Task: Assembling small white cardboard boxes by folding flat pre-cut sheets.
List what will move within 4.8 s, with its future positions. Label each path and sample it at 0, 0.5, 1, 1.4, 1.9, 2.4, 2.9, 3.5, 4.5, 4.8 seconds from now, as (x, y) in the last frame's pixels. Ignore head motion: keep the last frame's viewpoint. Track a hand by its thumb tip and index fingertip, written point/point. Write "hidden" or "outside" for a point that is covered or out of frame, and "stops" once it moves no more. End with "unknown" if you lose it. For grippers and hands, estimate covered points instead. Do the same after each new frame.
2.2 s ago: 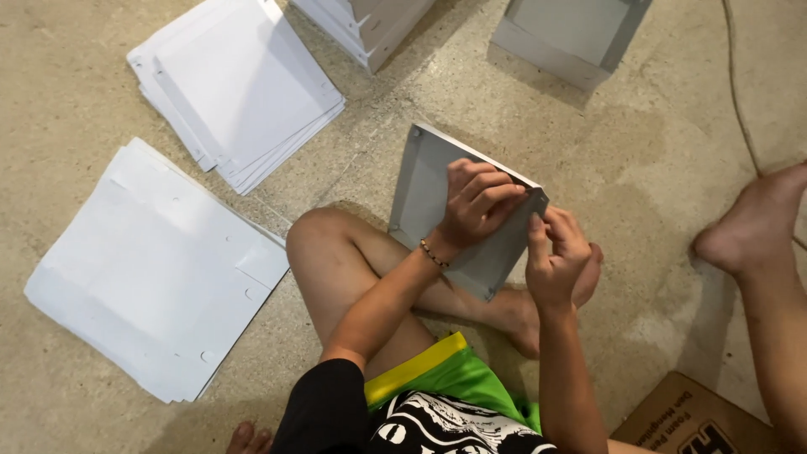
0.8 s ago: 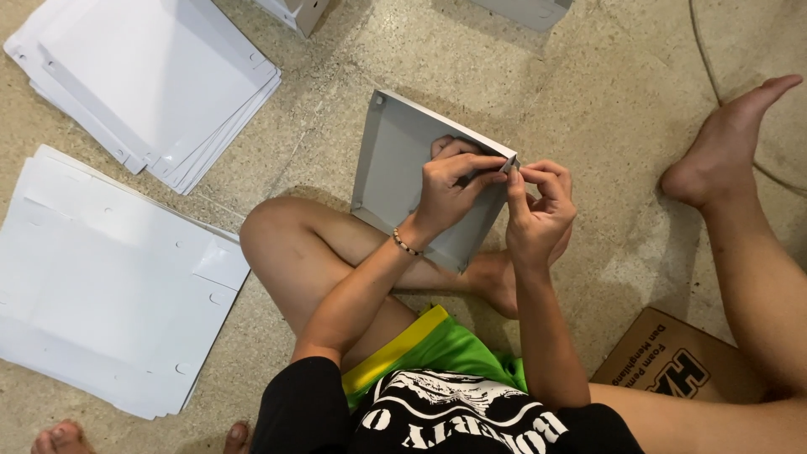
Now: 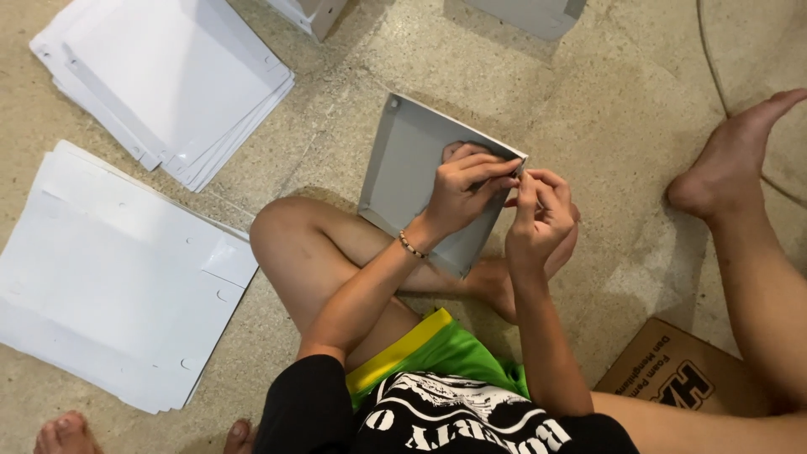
shallow white cardboard box lid with grey inside: (435, 184) (501, 108) (492, 129) (482, 137) (482, 145) (480, 149) (462, 173) (467, 141) (422, 229) (458, 197)
left hand: (516, 183)/(519, 167) (501, 198)/(506, 196) (471, 206)/(472, 204) (439, 195)/(429, 159) (417, 184)/(414, 160) (421, 181)/(408, 160) (395, 132)/(395, 131) (373, 105)/(373, 97) (447, 130)/(447, 125) (419, 118)/(418, 93)
right hand: (526, 178)/(516, 176) (539, 177)/(549, 165) (524, 192)/(535, 188) (535, 188)/(543, 185) (529, 209)/(532, 202) (528, 212)/(530, 209) (523, 217)/(526, 216) (585, 152)/(574, 153) (523, 204)/(523, 172) (539, 197)/(537, 177)

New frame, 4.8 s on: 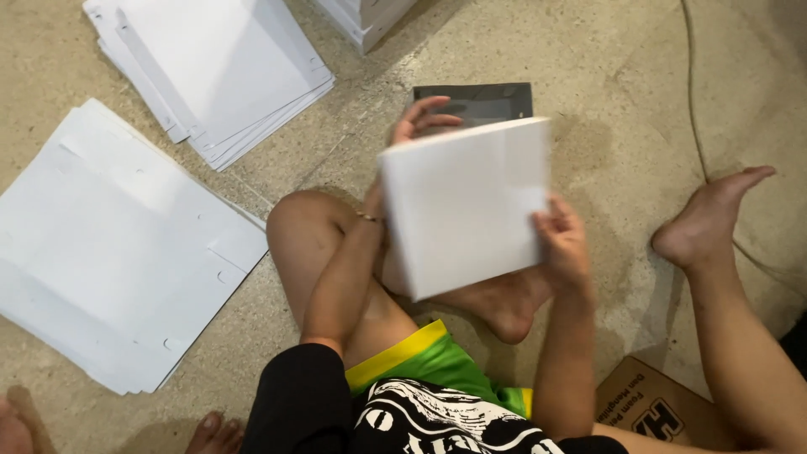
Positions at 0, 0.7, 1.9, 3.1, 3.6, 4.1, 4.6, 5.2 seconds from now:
shallow white cardboard box lid with grey inside: (467, 206) (487, 138) (480, 136) (486, 116) (480, 139) (489, 148) (484, 156) (492, 140)
deep white cardboard box base with grey inside: (479, 111) (479, 111) (469, 138) (481, 121) (475, 144) (482, 156) (482, 156) (487, 144)
left hand: (446, 126)/(447, 104) (429, 157)/(413, 144) (442, 169)/(421, 180) (432, 154)/(416, 147) (429, 176)/(410, 156) (472, 142)/(464, 103) (469, 142)/(460, 102) (454, 119)/(421, 112)
right hand: (539, 216)/(537, 198) (543, 146)/(552, 135) (538, 171)/(540, 183) (537, 167)/(538, 171) (523, 189)/(532, 191) (475, 140)/(488, 105) (542, 186)/(556, 178) (554, 192)/(552, 176)

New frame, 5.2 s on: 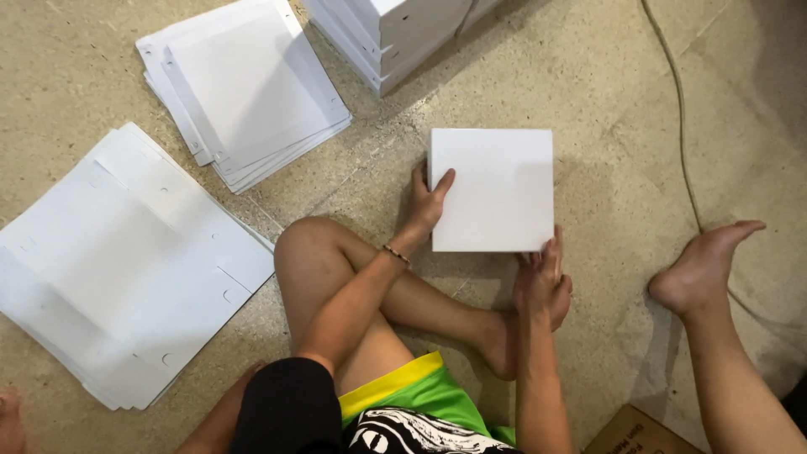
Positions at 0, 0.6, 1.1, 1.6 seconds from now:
shallow white cardboard box lid with grey inside: (492, 189) (488, 166) outside hidden
deep white cardboard box base with grey inside: (487, 192) (483, 171) outside hidden
left hand: (458, 167)/(428, 159) (453, 162)/(420, 155) (484, 180)/(456, 156) (489, 172)/(474, 143)
right hand: (547, 241)/(546, 227) (477, 239)/(495, 232) (747, 7)/outside outside

